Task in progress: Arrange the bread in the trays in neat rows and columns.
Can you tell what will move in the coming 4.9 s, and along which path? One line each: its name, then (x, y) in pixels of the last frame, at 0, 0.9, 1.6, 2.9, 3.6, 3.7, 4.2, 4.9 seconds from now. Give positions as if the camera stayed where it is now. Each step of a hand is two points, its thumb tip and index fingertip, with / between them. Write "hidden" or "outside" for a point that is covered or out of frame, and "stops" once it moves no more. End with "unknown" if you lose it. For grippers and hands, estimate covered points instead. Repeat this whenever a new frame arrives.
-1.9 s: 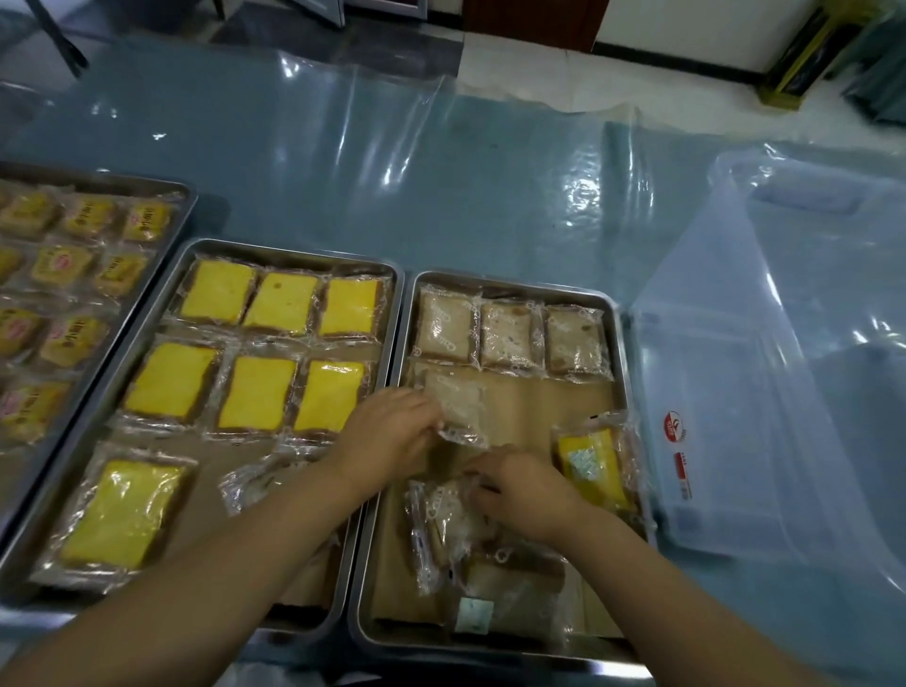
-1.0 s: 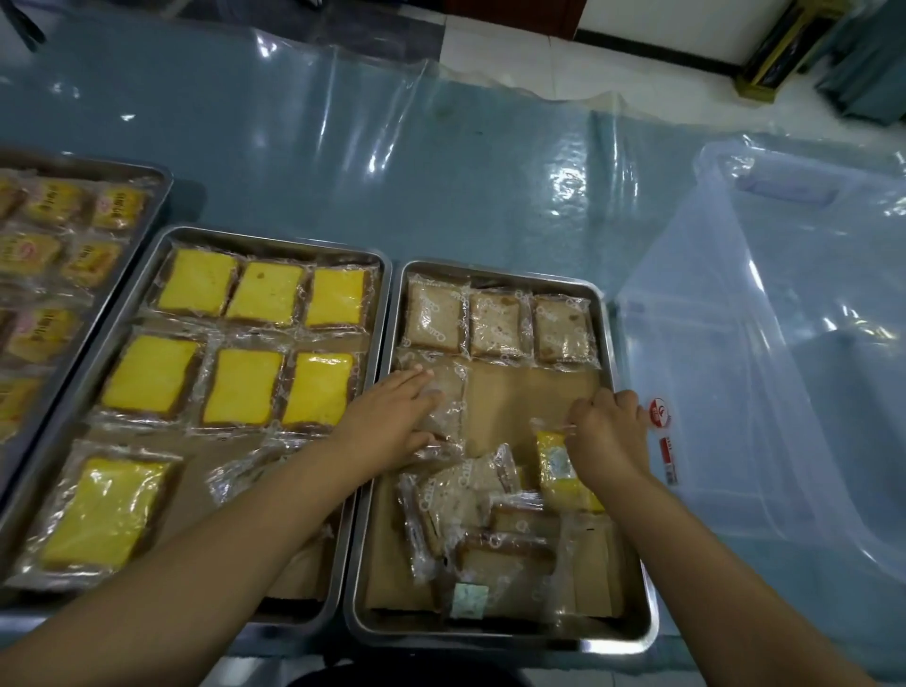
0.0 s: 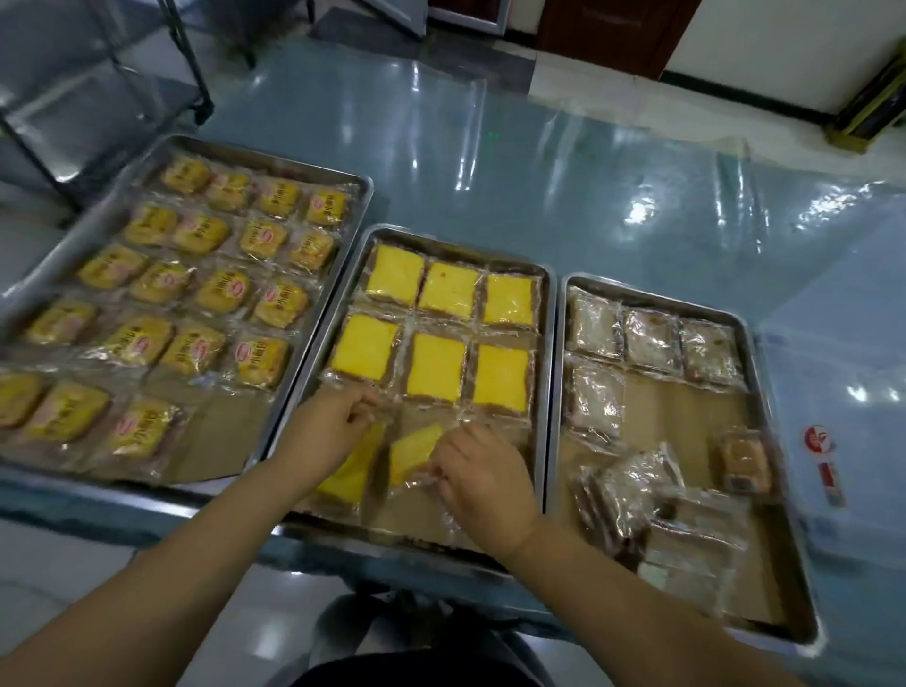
wrapped brown bread slice: (479, 465) (478, 478) (543, 488) (667, 425) (659, 418) stops
small wrapped golden bun: (745, 462) (745, 462) (745, 462) (745, 462) (724, 438) (721, 435) (703, 414) (418, 427)
left hand: (369, 413)/(382, 402) (404, 503)/(429, 448) (466, 454)/(484, 419) (662, 445)/(634, 377) (667, 432)/(662, 396) (667, 431)/(664, 397) (656, 427)/(658, 388) (422, 448)/(415, 425)
right hand: (440, 473)/(441, 470) (478, 472)/(494, 454) (567, 480)/(576, 465) (699, 423)/(712, 413) (734, 450)/(731, 423) (742, 457)/(742, 425) (739, 400)/(734, 392) (450, 420)/(445, 398)

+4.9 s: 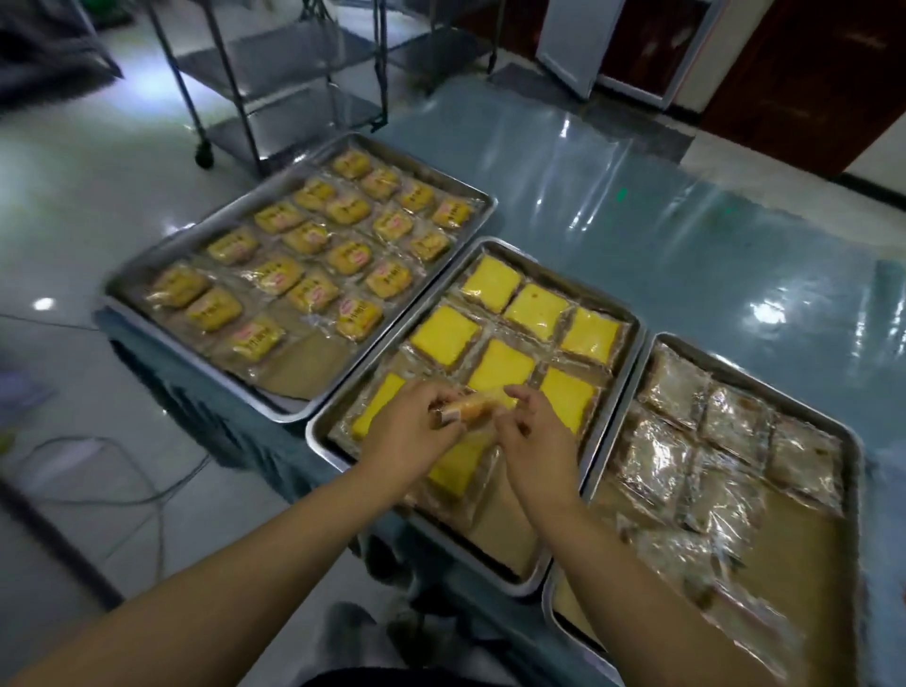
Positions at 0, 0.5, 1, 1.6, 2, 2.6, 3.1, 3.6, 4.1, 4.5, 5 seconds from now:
small wrapped golden bun: (467, 411) (422, 392) (355, 345) (294, 368) (294, 371) (297, 373) (297, 373) hidden hidden hidden hidden
wrapped brown bread slice: (750, 635) (750, 635) (750, 635) (750, 635) (750, 635) (750, 635) (750, 635) (702, 671) (778, 655) (864, 585) (856, 535)
wrapped speckled brown bread slice: (671, 561) (671, 561) (671, 561) (671, 561) (671, 561) (671, 561) (671, 561) (671, 561) (665, 587) (672, 591) (672, 591)
left hand: (465, 424)/(465, 402) (413, 420)/(427, 390) (304, 322)/(311, 297) (243, 345)/(267, 322) (229, 339)/(263, 325) (374, 391)/(398, 389) (583, 552)/(620, 546) (684, 598)/(721, 588) (744, 560)/(766, 548) (764, 590)/(767, 570) (760, 548)/(771, 533)
right hand: (497, 407)/(499, 387) (452, 379)/(450, 381) (372, 329)/(370, 328) (288, 352)/(303, 334) (292, 360)/(300, 334) (402, 436)/(414, 407) (658, 668)/(666, 621) outside/(780, 640) (833, 669)/(855, 678) outside (900, 566)/(904, 577)

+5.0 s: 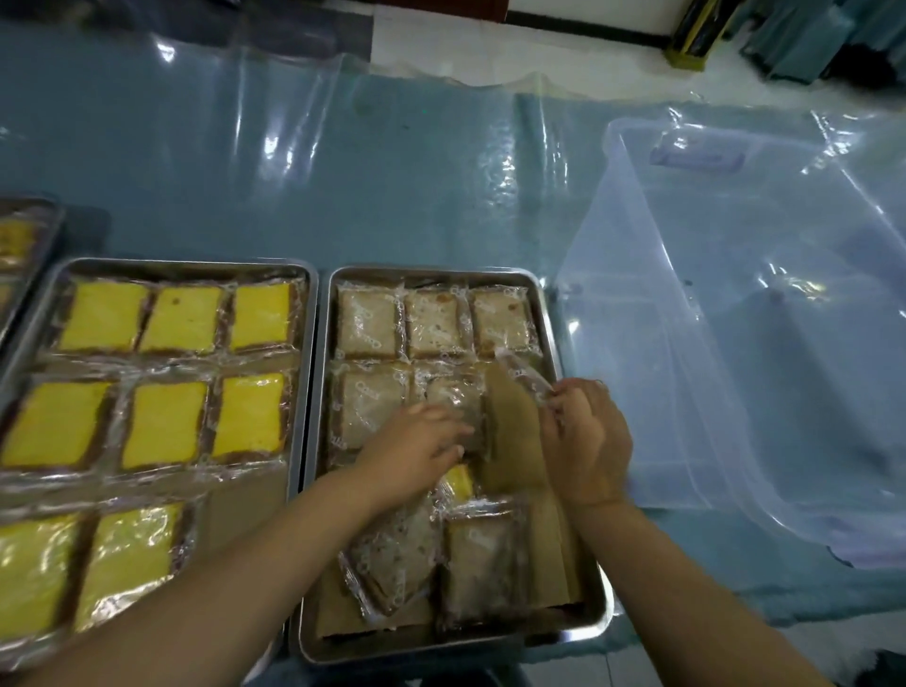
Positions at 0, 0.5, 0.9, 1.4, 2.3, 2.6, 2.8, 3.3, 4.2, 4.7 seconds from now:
wrapped brown bread slice: (528, 382) (509, 397) (514, 401) stops
wrapped brown bread slice: (481, 564) (481, 564) (481, 564) (481, 564) (490, 567) (502, 536) (527, 524) (526, 555) (535, 545) (535, 545)
wrapped yellow bread slice: (456, 483) (456, 483) (456, 483) (456, 483) (456, 483) (456, 483) (456, 483) (456, 483) (441, 497) (255, 516)
wrapped speckled brown bread slice: (395, 552) (395, 552) (395, 552) (395, 552) (412, 564) (417, 567) (410, 572) (359, 567) (350, 597) (350, 597)
wrapped brown bread slice: hidden hidden hidden hidden hidden hidden (378, 599) (335, 608) hidden hidden
left hand: (466, 445)/(476, 421) (468, 448)/(469, 404) (458, 434)/(466, 403) (462, 432)/(467, 379) (424, 490)/(426, 488) (445, 516)/(426, 506) (431, 531)/(410, 512) (369, 530)/(336, 462) (356, 549)/(334, 474) (233, 548)/(213, 495)
right hand: (551, 399)/(554, 408) (511, 455)/(493, 407) (497, 453)/(500, 395) (482, 425)/(497, 370) (479, 529)/(486, 517) (501, 480)/(498, 487) (521, 460)/(515, 472) (479, 486)/(484, 477) (487, 490)/(485, 503) (258, 590)/(263, 523)

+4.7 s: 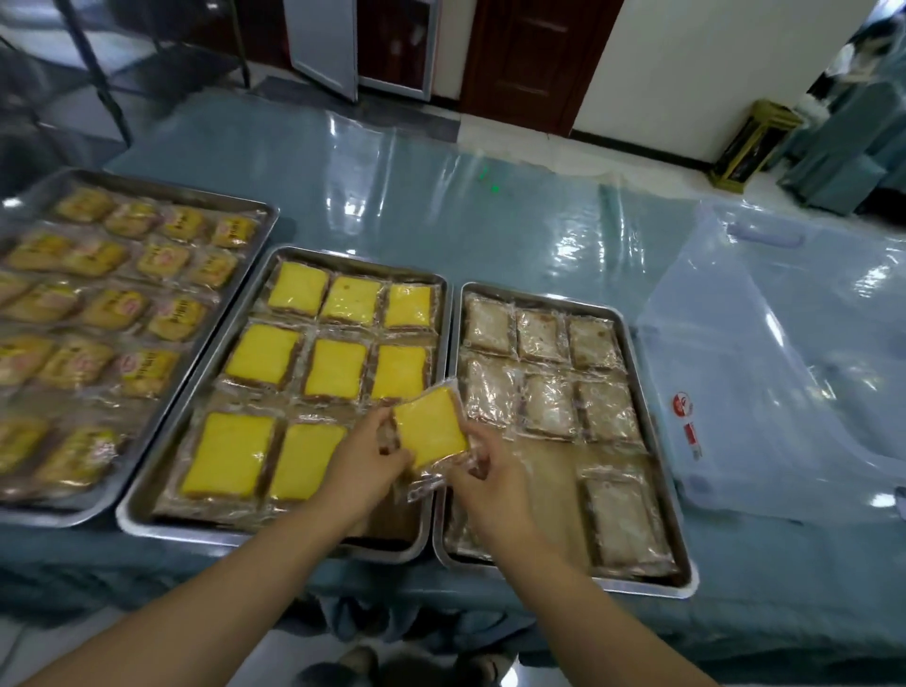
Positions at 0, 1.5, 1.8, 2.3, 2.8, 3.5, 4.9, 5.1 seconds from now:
wrapped yellow bread slice: (430, 428) (375, 466) stops
wrapped speckled brown bread slice: (474, 527) (474, 527) (480, 496) (503, 510) (550, 510) (563, 503) stops
wrapped brown bread slice: hidden hidden hidden (471, 504) (486, 492) (498, 499) (483, 481) (483, 481)
left hand: (413, 447)/(403, 406) (320, 472)/(314, 413) (412, 468)/(413, 410) (484, 486)/(490, 422) (469, 470)/(498, 421) (535, 514)/(531, 443) (586, 460)/(576, 410) (582, 463)/(569, 417)
right hand: (445, 468)/(455, 419) (363, 492)/(387, 427) (475, 483)/(490, 442) (522, 512)/(533, 480) (573, 497)/(577, 458) (604, 473)/(593, 432) (606, 456)/(611, 414) (602, 460)/(607, 419)

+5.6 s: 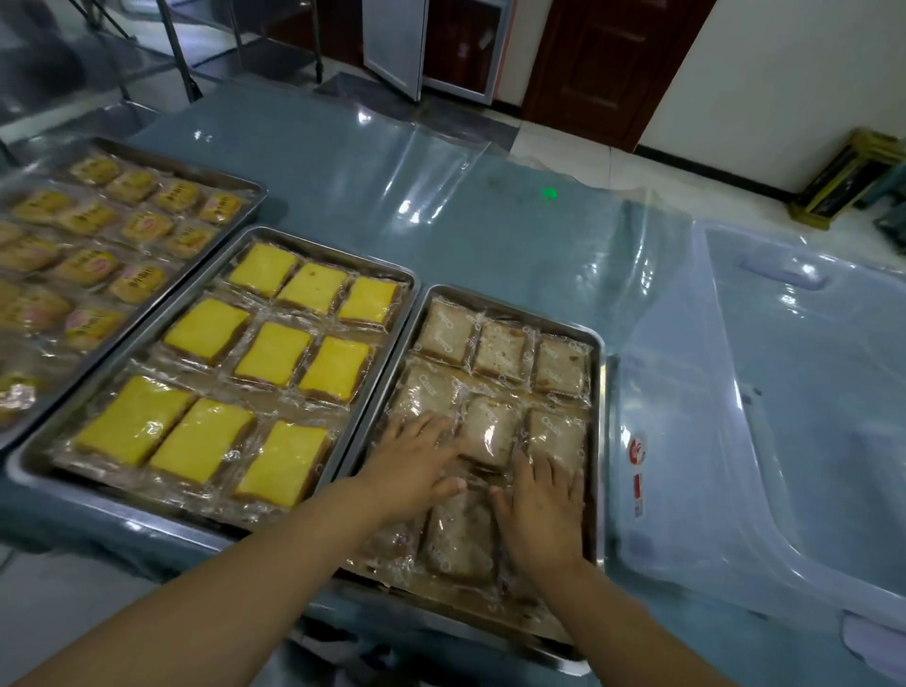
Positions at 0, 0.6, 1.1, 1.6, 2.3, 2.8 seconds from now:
left hand: (462, 477)/(471, 430) (186, 429)/(218, 383) (138, 480)/(182, 439) (152, 456)/(188, 430) (239, 402)/(265, 357) (178, 384)/(212, 339)
right hand: (493, 482)/(514, 447) (225, 448)/(255, 413) (191, 503)/(221, 465) (230, 441)/(246, 422) (267, 403)/(286, 362) (225, 406)/(261, 367)

